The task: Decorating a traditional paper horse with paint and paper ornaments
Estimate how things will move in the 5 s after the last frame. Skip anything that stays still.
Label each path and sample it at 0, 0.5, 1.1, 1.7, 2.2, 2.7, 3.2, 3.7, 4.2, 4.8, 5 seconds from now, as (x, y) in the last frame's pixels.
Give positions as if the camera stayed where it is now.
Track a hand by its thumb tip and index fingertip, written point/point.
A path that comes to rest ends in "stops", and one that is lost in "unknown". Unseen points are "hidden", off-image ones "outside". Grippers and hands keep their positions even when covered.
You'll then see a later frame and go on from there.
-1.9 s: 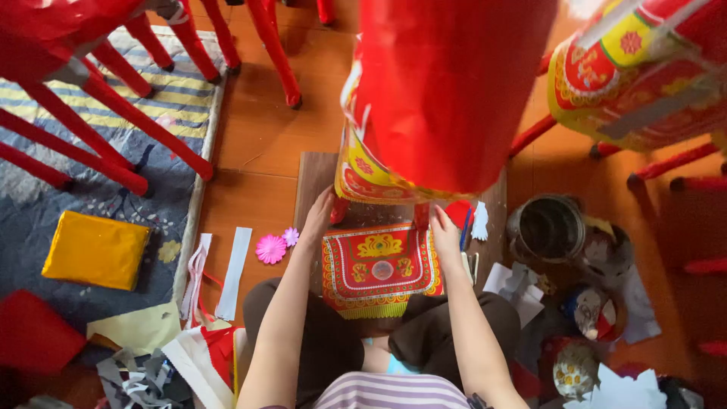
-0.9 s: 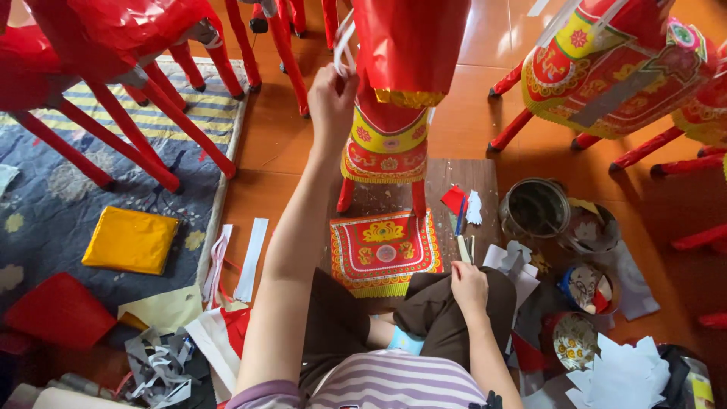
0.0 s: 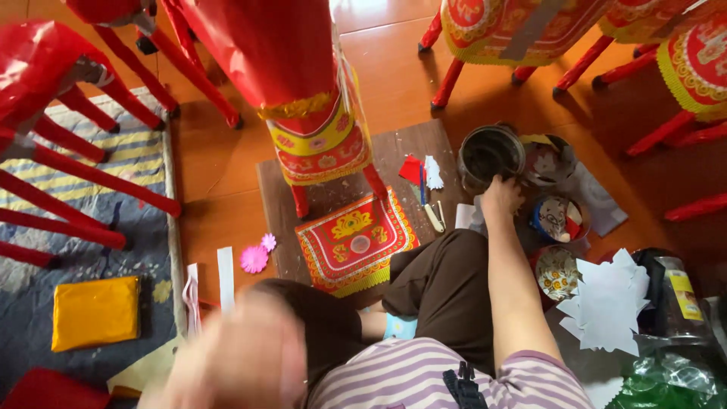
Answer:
red paper horse with decorated chest and yellow ears: (304, 97) (304, 97) (304, 97) (262, 67) (261, 66) (264, 68) (273, 68) (274, 63) (280, 65) stops
long glue stick with white swab tip: hidden (467, 183) (463, 174) (442, 120) (349, 42) (359, 48) (365, 2) outside outside outside (281, 6)
left hand: (260, 146)/(237, 120) (248, 160)/(234, 148) (212, 201)/(222, 197) (233, 67)/(233, 43) (224, 78)/(218, 43) (225, 78)/(217, 37) (234, 81)/(224, 40) (242, 83)/(231, 44) (243, 86)/(242, 50) (246, 87)/(236, 51) (244, 83)/(233, 45)
right hand: (492, 188)/(497, 179) (470, 198)/(472, 189) (470, 194)/(473, 183) (447, 149)/(442, 140) (400, 76)/(386, 64) (403, 69)/(388, 60) (408, 34)/(392, 24) (392, 17)/outside outside outside outside/(281, 33)

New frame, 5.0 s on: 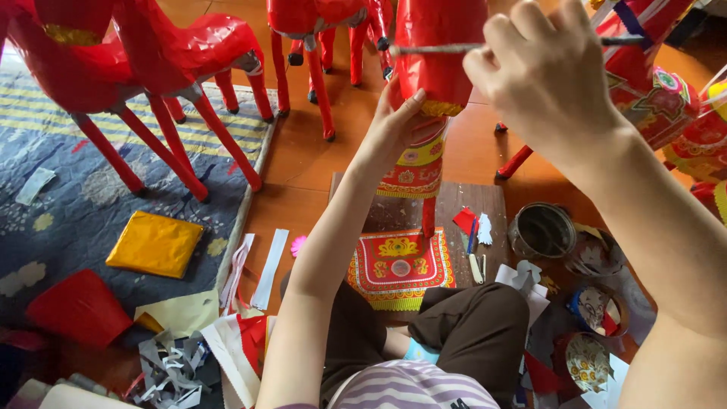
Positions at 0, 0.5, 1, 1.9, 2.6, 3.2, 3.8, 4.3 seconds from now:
long glue stick with white swab tip: (505, 47) (518, 69) (518, 177) (518, 247) (437, 161) (415, 165) (454, 161) (458, 166)
left hand: (421, 94)/(411, 72) (421, 99)/(415, 81) (395, 153)/(381, 128) (346, 255)/(342, 252) (344, 257)/(345, 255) stops
right hand: (504, 35)/(501, 61) (530, 67)/(521, 85) (583, 238)/(581, 232) (516, 257)/(511, 253) (439, 205)/(433, 191) (413, 201)/(416, 186) (446, 199)/(452, 188) (454, 203)/(453, 190)

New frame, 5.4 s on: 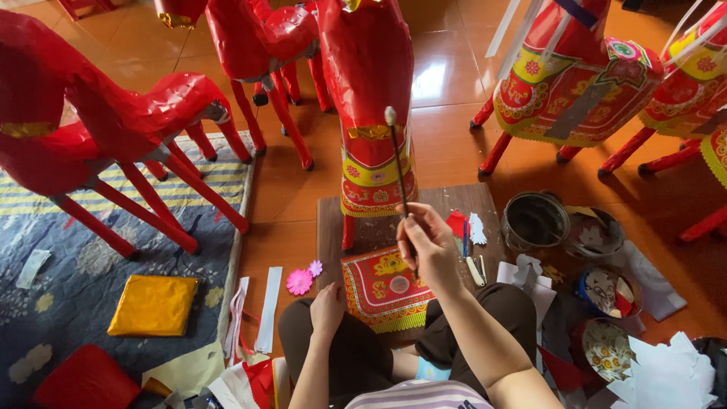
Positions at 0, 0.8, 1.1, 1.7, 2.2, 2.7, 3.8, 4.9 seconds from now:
long glue stick with white swab tip: (402, 187) (412, 193) (416, 190) (446, 88) (475, 46) (439, 65) (443, 37) (555, 215)
right hand: (410, 221)/(400, 211) (418, 215)/(407, 205) (418, 219)/(408, 209) (496, 88)/(478, 78) (515, 49)/(514, 45) (483, 74)/(448, 63) (491, 50)/(481, 43) (558, 217)/(558, 219)

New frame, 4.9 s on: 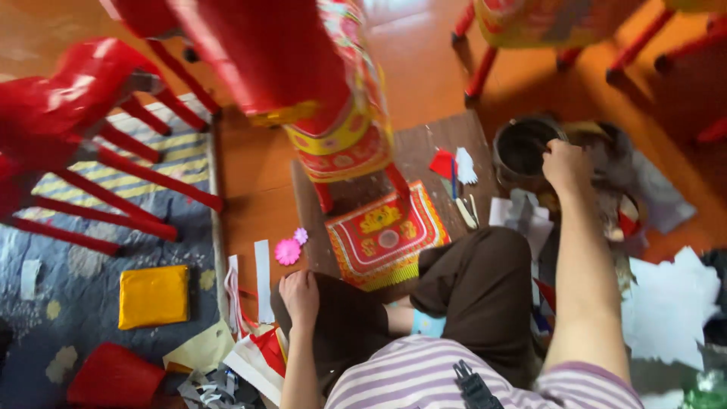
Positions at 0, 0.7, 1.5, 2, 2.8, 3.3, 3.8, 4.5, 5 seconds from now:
red paper horse with decorated chest and yellow ears: (312, 91) (312, 91) (312, 91) (312, 91) (315, 74) (332, 70) (336, 80) (313, 98) (313, 98)
long glue stick with white swab tip: (543, 150) (486, 167) (367, 88) (421, 50) outside outside (409, 104) (554, 166) (554, 166)
left hand: (309, 273)/(312, 276) (312, 263)/(313, 273) (302, 263)/(305, 274) (299, 241)/(300, 246) (329, 206)/(325, 194) (327, 206)/(324, 196) (329, 217)/(323, 205) (348, 115)/(321, 80) (351, 73)/(351, 74)
right hand: (545, 153)/(547, 154) (502, 190)/(495, 182) (390, 108)/(376, 103) (425, 70)/(422, 72) (173, 76)/(182, 60) (160, 81)/(159, 66) (534, 24)/(531, 5) (489, 199)/(484, 189) (465, 218)/(462, 215)

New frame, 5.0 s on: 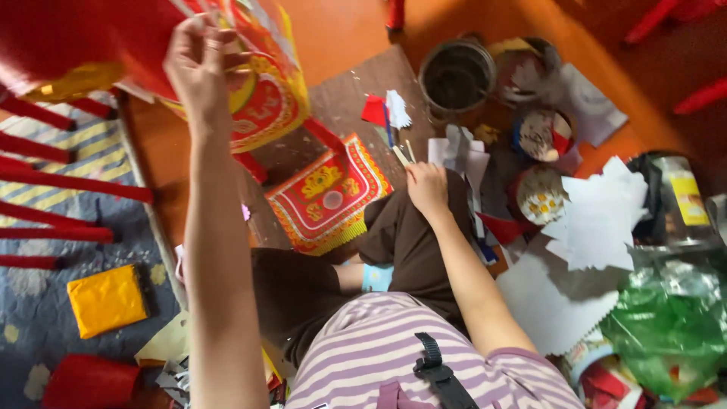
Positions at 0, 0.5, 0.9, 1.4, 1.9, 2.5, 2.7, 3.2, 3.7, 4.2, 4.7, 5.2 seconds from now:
red paper horse with decorated chest and yellow ears: (170, 62) (170, 62) (170, 62) (159, 41) (169, 54) (223, 65) stops
left hand: (211, 26)/(212, 28) (193, 32)/(205, 42) (191, 27)/(206, 42) (182, 40)/(197, 46) (204, 50)/(205, 55) (236, 230)/(238, 227) (193, 316)/(195, 315) (200, 320)/(198, 320) (249, 239)/(246, 236) (252, 241)/(250, 242) (259, 239)/(256, 240) (259, 240)/(257, 241)
right hand: (409, 172)/(405, 169) (411, 175)/(407, 172) (404, 170)/(400, 170) (301, 132)/(311, 121) (317, 151)/(323, 128) (352, 214)/(348, 208) (368, 202)/(364, 198) (397, 190)/(391, 184) (488, 194)/(493, 186) (494, 194)/(500, 183) (503, 214)/(500, 215) (498, 234)/(498, 233)

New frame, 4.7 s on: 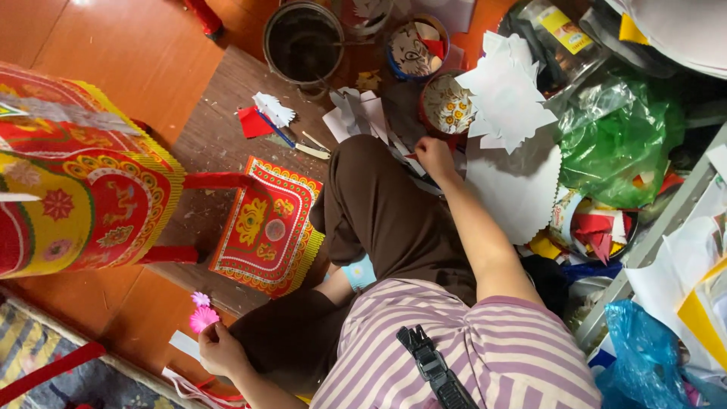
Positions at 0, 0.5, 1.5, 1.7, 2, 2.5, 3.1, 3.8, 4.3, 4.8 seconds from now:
blue scalloped paper strip: hidden (423, 168) (362, 170) (274, 291) (203, 300) outside outside outside outside outside
left hand: (217, 323)/(216, 325) (218, 324)/(217, 326) (240, 287)/(223, 274) (266, 307)/(225, 261) (222, 325)/(219, 308) outside outside outside outside outside
right hand: (417, 149)/(415, 151) (424, 169)/(423, 167) (351, 181)/(354, 178) (271, 296)/(277, 298) (177, 285)/(186, 290) outside/(70, 86) outside outside outside outside

